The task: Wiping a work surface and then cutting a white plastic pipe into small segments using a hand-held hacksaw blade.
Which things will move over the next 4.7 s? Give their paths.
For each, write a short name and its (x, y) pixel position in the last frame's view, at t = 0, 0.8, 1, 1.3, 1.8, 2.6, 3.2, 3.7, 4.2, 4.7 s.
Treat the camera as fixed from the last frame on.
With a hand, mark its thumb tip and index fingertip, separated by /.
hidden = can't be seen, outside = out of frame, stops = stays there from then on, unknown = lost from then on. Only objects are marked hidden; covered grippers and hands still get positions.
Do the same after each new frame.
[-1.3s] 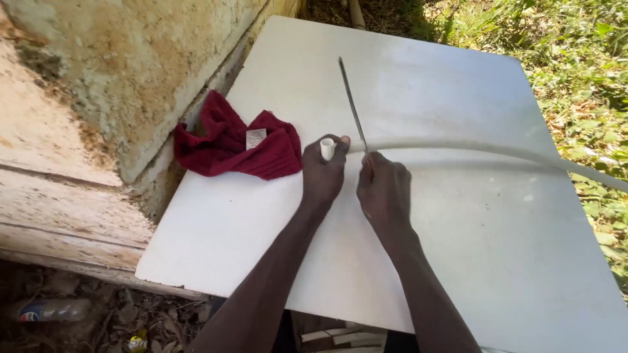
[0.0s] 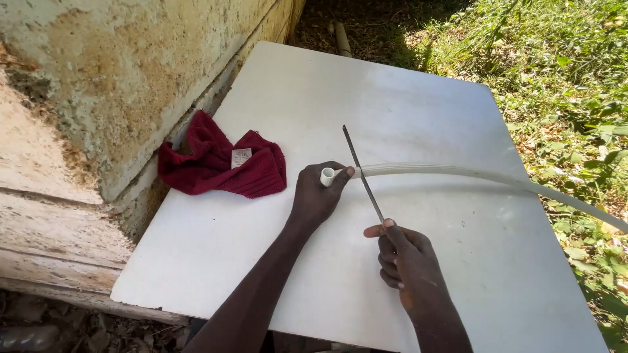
hacksaw blade: (363, 176) (353, 172) (343, 149) (351, 176) (339, 146) (327, 132) (339, 180) (339, 153) (355, 164) (337, 156)
long white plastic pipe with elbow: (473, 174) (456, 177) (465, 180) (457, 181) (459, 180) (441, 175) (429, 171) stops
left hand: (353, 168)/(351, 183) (341, 167)/(343, 180) (343, 167)/(344, 180) (337, 164)/(340, 181) (332, 163)/(335, 179) (316, 164)/(324, 173) (311, 157)/(314, 162) (315, 161)/(314, 172) (307, 160)/(309, 167) (313, 159)/(312, 170)
right hand: (387, 220)/(365, 235) (373, 215)/(371, 239) (362, 190)/(364, 209) (370, 218)/(371, 236) (355, 192)/(357, 207) (343, 188)/(345, 202) (350, 233)/(357, 251) (345, 209)/(348, 227) (370, 246)/(362, 249) (355, 217)/(355, 220)

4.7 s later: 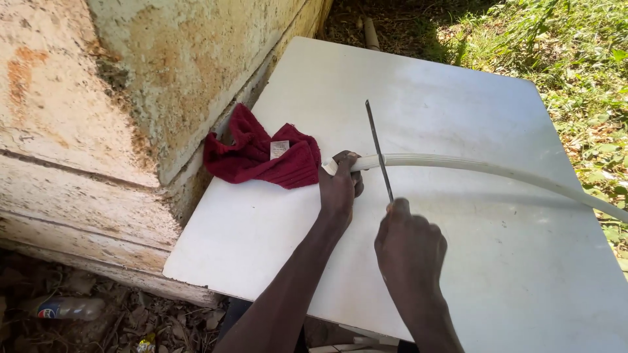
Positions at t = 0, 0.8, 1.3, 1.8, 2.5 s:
hacksaw blade: (379, 152) (388, 136) (404, 144) (390, 162) (386, 164)
long white plastic pipe with elbow: (479, 166) (498, 183) (529, 189) (510, 182) (509, 183)
left hand: (354, 155)/(354, 165) (369, 181)/(377, 186) (395, 202)/(391, 201) (375, 205)/(394, 198) (370, 201)/(384, 191)
right hand: (395, 214)/(395, 218) (401, 202)/(396, 204) (421, 201)/(406, 209) (412, 227)/(408, 221) (403, 228)/(404, 235)

